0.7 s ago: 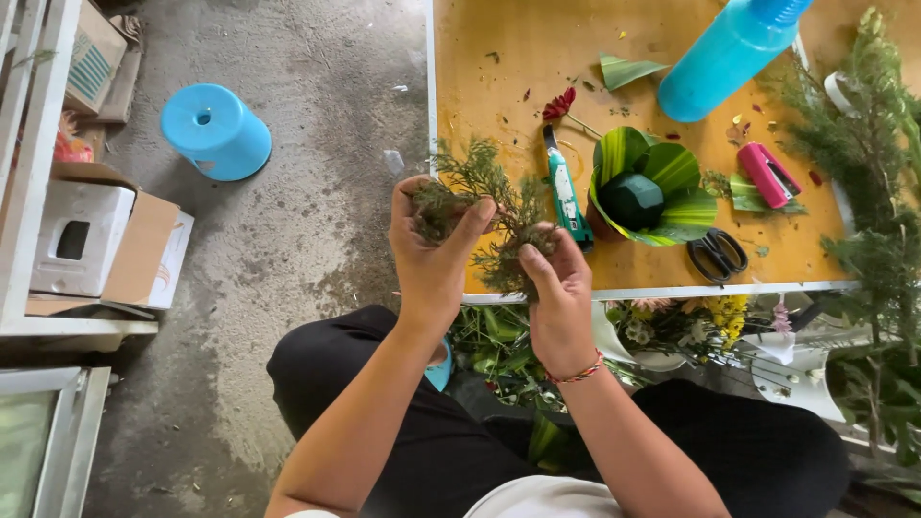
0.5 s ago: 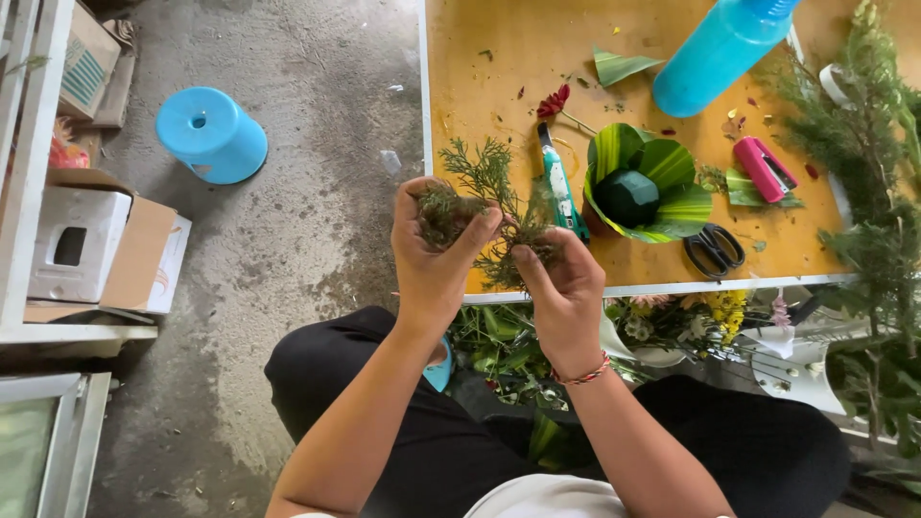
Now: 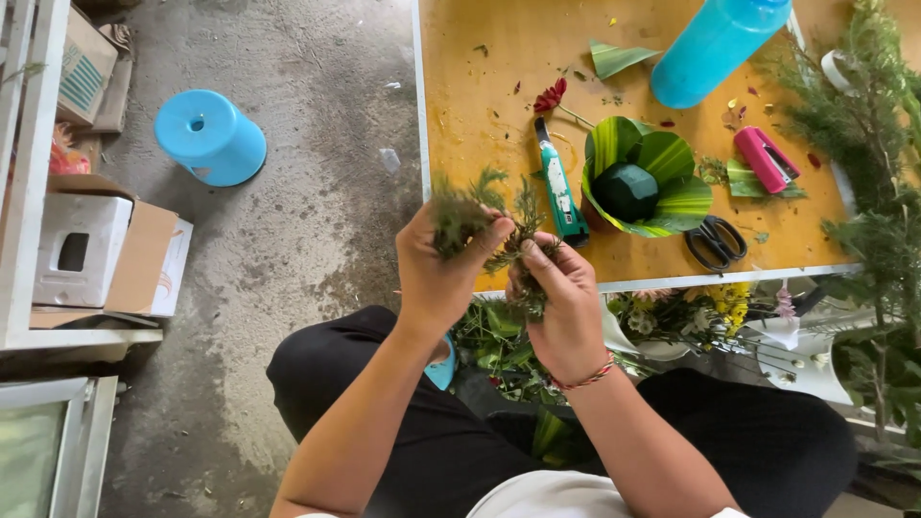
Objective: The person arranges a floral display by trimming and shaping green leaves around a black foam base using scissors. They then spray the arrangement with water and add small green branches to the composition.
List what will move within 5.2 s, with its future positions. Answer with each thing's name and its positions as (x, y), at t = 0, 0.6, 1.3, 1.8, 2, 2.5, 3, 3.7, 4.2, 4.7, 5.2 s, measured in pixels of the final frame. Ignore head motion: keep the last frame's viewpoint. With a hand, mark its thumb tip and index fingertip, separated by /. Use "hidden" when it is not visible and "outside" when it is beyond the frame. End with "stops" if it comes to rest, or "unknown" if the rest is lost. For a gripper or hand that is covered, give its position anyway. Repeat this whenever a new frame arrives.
green cypress branch: (511, 237) (505, 218) (463, 187) (455, 196) (458, 195) (479, 190) (481, 195) (470, 152) stops
small tuft of cypress sprigs: (455, 220) (450, 238) (398, 198) (380, 196) (387, 200) (399, 209) (396, 203) (383, 201) (471, 205) (590, 208) (641, 250)
teal and white utility knife: (557, 184) (557, 184) (553, 179) (530, 202) (531, 217) (490, 234) (494, 236) (518, 221) (556, 223) (564, 191) (564, 191)
left hand: (510, 224)/(494, 223) (497, 218)/(482, 213) (444, 183)/(421, 178) (426, 174)/(412, 177) (432, 179)/(422, 186) (450, 188)/(446, 194) (444, 184)/(443, 193) (435, 172)/(435, 185) (532, 223)/(527, 207) (629, 243)/(619, 143) (651, 266)/(680, 140)
right hand: (528, 247)/(528, 245) (531, 236)/(528, 219) (532, 226)/(547, 205) (533, 245)/(557, 187) (516, 242)/(514, 207) (495, 240)/(481, 235) (495, 247)/(490, 241) (509, 228)/(513, 218) (547, 218)/(536, 191) (633, 238)/(653, 222) (674, 254)/(669, 242)

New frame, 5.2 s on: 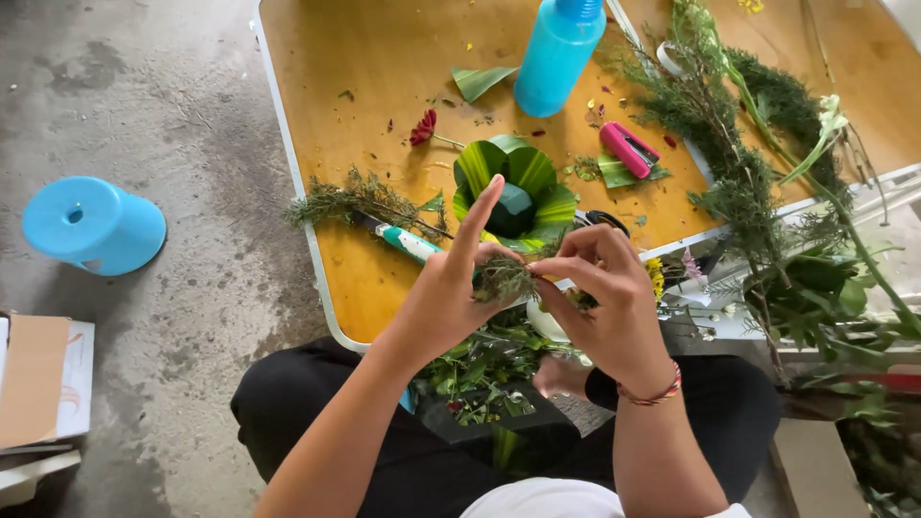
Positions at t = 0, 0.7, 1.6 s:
small tuft of cypress sprigs: (505, 279) (513, 137) (503, 137)
left hand: (521, 290)/(501, 176) (438, 196)/(427, 178) (427, 192)/(437, 194)
right hand: (540, 273)/(529, 266) (540, 150)/(548, 157) (533, 158)/(535, 163)

